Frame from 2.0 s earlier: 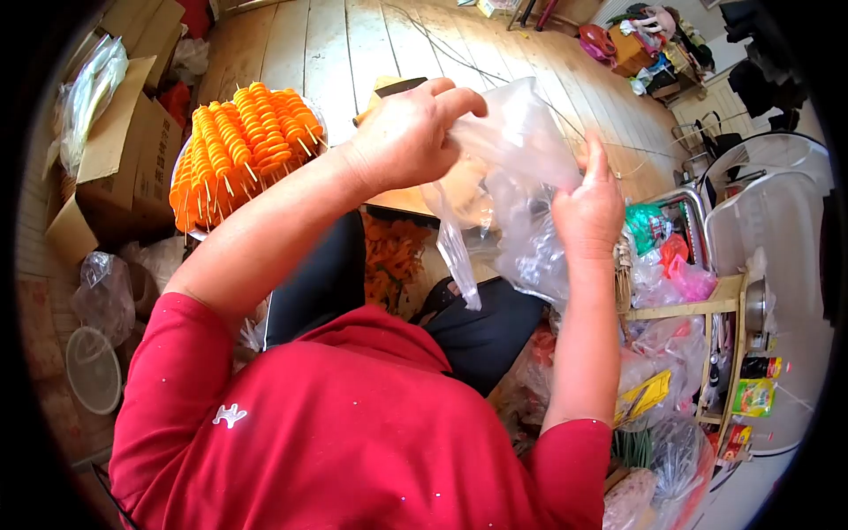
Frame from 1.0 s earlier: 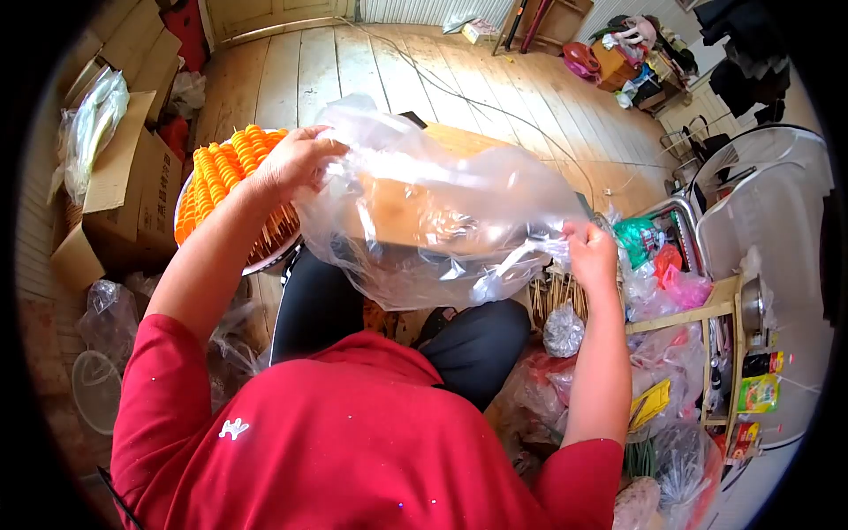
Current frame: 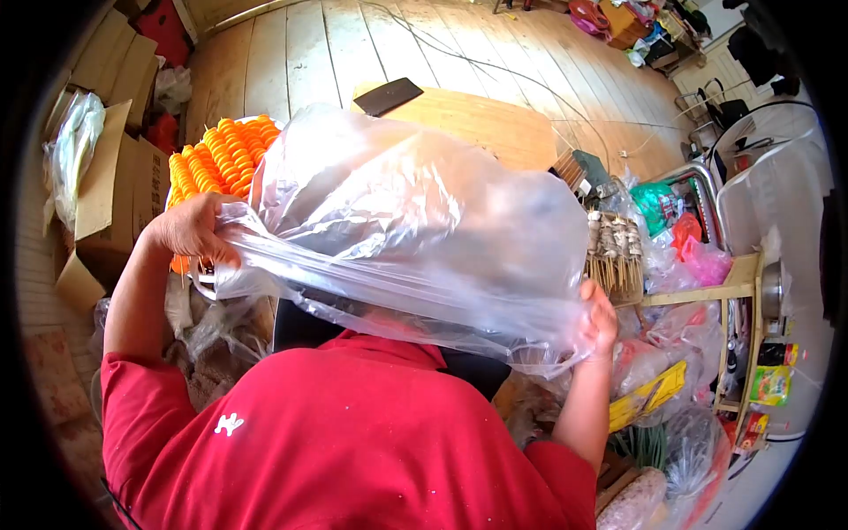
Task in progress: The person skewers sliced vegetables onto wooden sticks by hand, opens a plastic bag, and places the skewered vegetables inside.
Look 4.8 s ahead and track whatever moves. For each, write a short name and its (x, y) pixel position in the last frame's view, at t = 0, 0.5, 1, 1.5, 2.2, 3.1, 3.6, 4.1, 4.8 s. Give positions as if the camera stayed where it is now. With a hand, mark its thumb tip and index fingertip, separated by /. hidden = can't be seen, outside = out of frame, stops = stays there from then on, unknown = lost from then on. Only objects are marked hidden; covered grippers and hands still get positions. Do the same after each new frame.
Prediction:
clear plastic bag: (417, 238) (402, 227) (398, 267) (420, 247) (459, 253) (457, 158) (448, 148) (438, 132) (430, 118)
left hand: (240, 269)/(251, 232) (200, 191)/(229, 183) (188, 207)/(231, 196) (271, 255)/(250, 193) (309, 218)/(305, 163) (361, 149)/(356, 98) (367, 88)/(365, 77) (364, 72)/(369, 65) (367, 59)/(376, 60)
right hand: (603, 312)/(593, 300) (585, 322)/(582, 308) (582, 341)/(566, 338) (528, 345)/(575, 305) (642, 295)/(620, 281) (560, 215)/(555, 215) (468, 223)/(475, 205) (472, 197)/(481, 183) (514, 139)/(530, 138)

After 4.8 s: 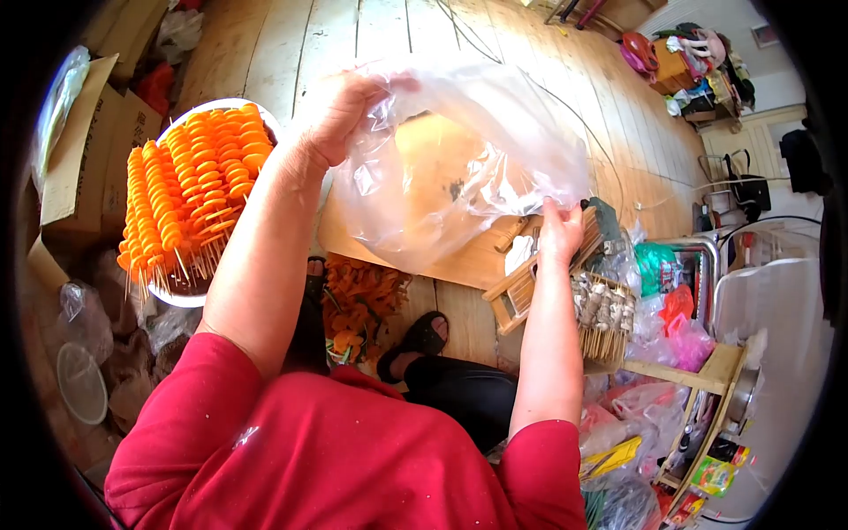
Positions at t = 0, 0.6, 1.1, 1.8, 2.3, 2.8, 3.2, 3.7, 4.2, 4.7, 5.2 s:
clear plastic bag: (457, 162) (444, 199) (451, 196) (452, 185) (448, 181) (455, 188) (469, 184) (460, 189) (433, 185) stops
pair of orange vegetable slice skewers: hidden (217, 162) (217, 162) (217, 162) (197, 174) (423, 255) (447, 207) (440, 202) stops
pair of orange vegetable slice skewers: hidden hidden hidden hidden hidden (200, 180) (200, 180) (200, 180) (200, 180) (194, 183) (219, 213)
left hand: (393, 75)/(406, 78) (383, 181)/(339, 116) (354, 164)/(373, 135) (348, 190)/(339, 160) (343, 205)/(345, 159) (339, 175)/(350, 154) (343, 161)/(350, 140) (345, 170)/(343, 144) (425, 272)/(434, 253) (420, 398)/(435, 384) (384, 405)/(402, 398)
right hand: (545, 199)/(563, 199) (561, 249)/(557, 249) (475, 325)/(495, 298) (165, 281)/(193, 249) (150, 270)/(154, 278) (376, 359)/(368, 357) (422, 263)/(417, 261) (413, 250)/(412, 254) (265, 252)/(263, 233) (213, 267)/(225, 262) (270, 313)/(263, 319)

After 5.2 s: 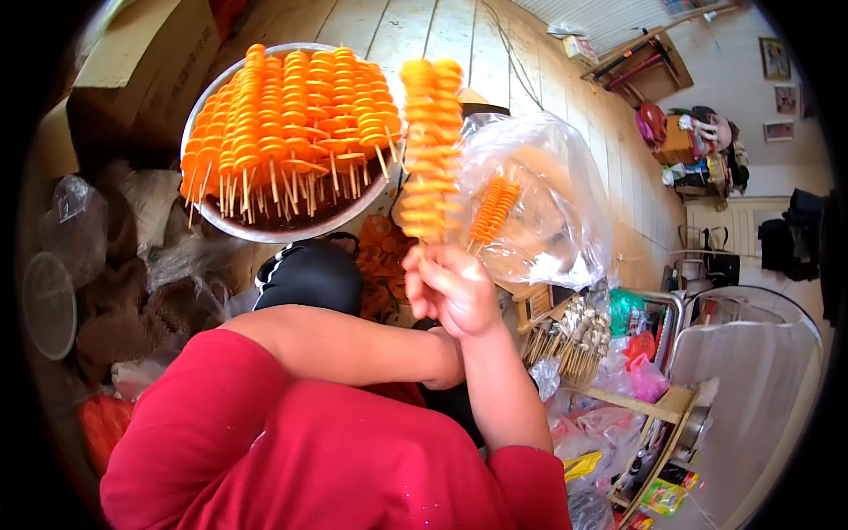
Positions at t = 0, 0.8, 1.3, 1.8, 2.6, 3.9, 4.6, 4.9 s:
pair of orange vegetable slice skewers: (431, 152) (486, 205) (481, 217) stops
bunch of orange vegetable slice skewers: (249, 113) (249, 113) (249, 113) (248, 113) (370, 103) (510, 232) stops
left hand: (438, 376)/(451, 372) (451, 170)/(453, 147) (461, 184)/(464, 178) (473, 202)/(470, 197) (469, 190)/(470, 183) (470, 198)/(475, 189) (478, 211)/(478, 214) (478, 216)/(480, 218)
right hand: (426, 259)/(409, 264) (458, 239)/(451, 237) (481, 256)/(480, 250) (242, 185)/(275, 188) (381, 232)/(358, 247) (525, 258)/(527, 248) (282, 182)/(303, 196) (302, 181)/(310, 189)

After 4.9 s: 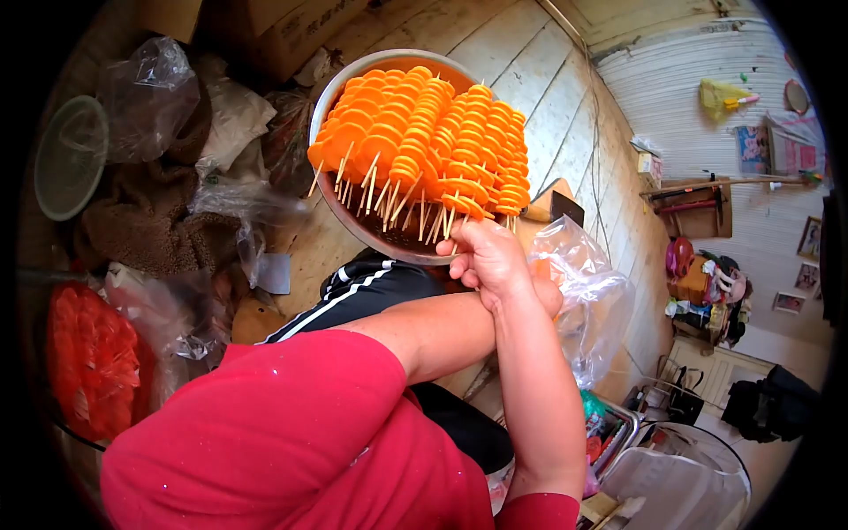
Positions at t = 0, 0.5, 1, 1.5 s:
clear plastic bag: (587, 298) (586, 305) (583, 313) (591, 315)
pair of orange vegetable slice skewers: (470, 154) (480, 153) (581, 212) (566, 341)
left hand: (542, 303)/(540, 303) (560, 293)/(557, 293) (545, 296)/(548, 291) (554, 294)/(549, 287)
right hand: (456, 224)/(453, 232) (463, 222)/(459, 225) (560, 318)/(547, 305) (544, 368)/(541, 362)

